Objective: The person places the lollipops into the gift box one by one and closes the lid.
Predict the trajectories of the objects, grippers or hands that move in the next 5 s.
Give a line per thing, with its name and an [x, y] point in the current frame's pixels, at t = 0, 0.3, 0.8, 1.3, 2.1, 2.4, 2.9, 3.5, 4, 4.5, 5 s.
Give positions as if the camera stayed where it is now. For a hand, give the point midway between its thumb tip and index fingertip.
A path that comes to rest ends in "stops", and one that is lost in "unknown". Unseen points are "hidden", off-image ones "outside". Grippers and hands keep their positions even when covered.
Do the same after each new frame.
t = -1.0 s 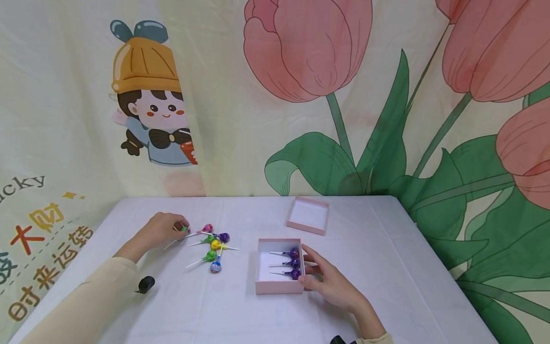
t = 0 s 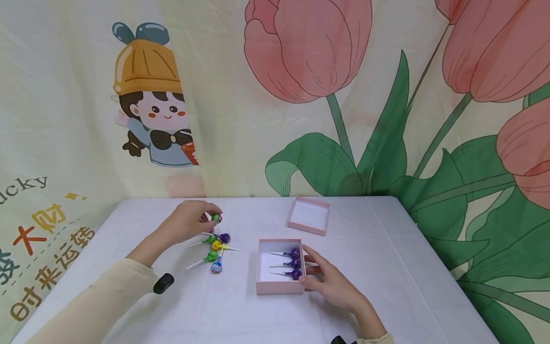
green lollipop with dark wrapper patches: [216, 219] [233, 223] [264, 241] [283, 260] [290, 270] [292, 272] [295, 275] stops
left hand: [207, 221] [224, 225] [253, 242] [272, 259] [279, 268] [280, 271] [282, 274] stops

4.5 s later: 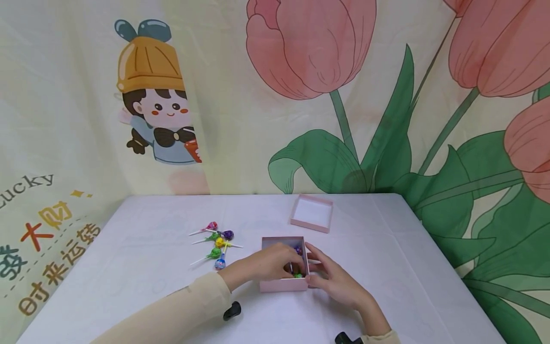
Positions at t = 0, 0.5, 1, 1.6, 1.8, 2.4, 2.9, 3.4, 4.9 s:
pink lollipop: [211, 226] [211, 226] [211, 226] [211, 226] [211, 226] [211, 226] [214, 224] [213, 225] [252, 222]
left hand: [287, 274] [286, 274] [273, 250] [231, 218] [218, 216] [204, 220] [204, 224] [203, 226] [242, 224]

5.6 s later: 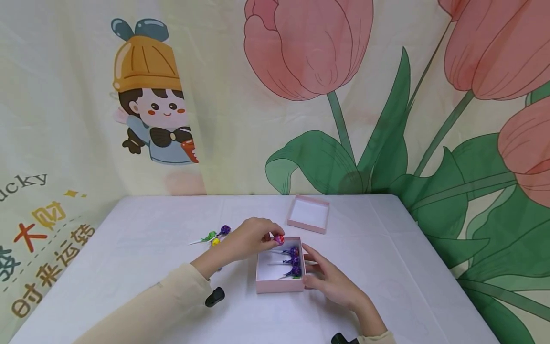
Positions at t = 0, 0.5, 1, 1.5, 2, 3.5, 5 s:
pink lollipop: [278, 239] [287, 245] [287, 249] [288, 251] [287, 253] [288, 256] [285, 257]
left hand: [267, 239] [275, 244] [275, 249] [275, 250] [275, 251] [275, 253] [244, 223]

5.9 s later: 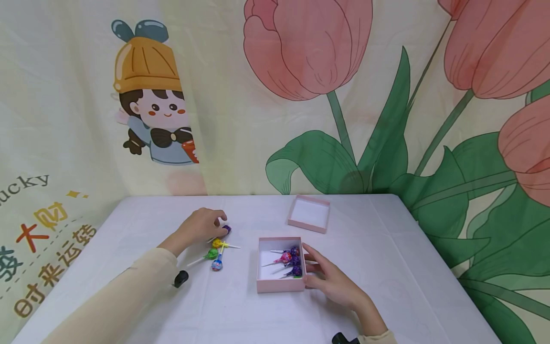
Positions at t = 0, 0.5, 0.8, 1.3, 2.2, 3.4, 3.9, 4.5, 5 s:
purple lollipop: [226, 229] [227, 229] [231, 224] [245, 222] [285, 245] [290, 264] stops
left hand: [215, 226] [217, 229] [220, 225] [233, 223] [272, 246] [276, 265] stops

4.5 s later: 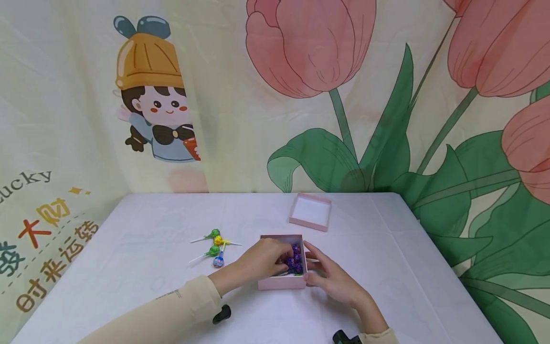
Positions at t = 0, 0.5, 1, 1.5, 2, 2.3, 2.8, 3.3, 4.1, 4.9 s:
left hand: [276, 262] [275, 263] [274, 263] [274, 264] [274, 261] [270, 245] [235, 220] [211, 222] [206, 233] [207, 224]

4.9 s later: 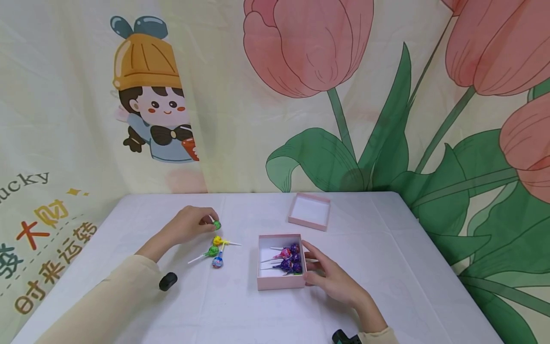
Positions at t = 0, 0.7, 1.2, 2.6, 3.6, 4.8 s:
green lollipop: [217, 225] [249, 229] [270, 241] [287, 267] [287, 269] [286, 271]
left hand: [206, 225] [237, 230] [256, 242] [274, 266] [273, 267] [271, 270]

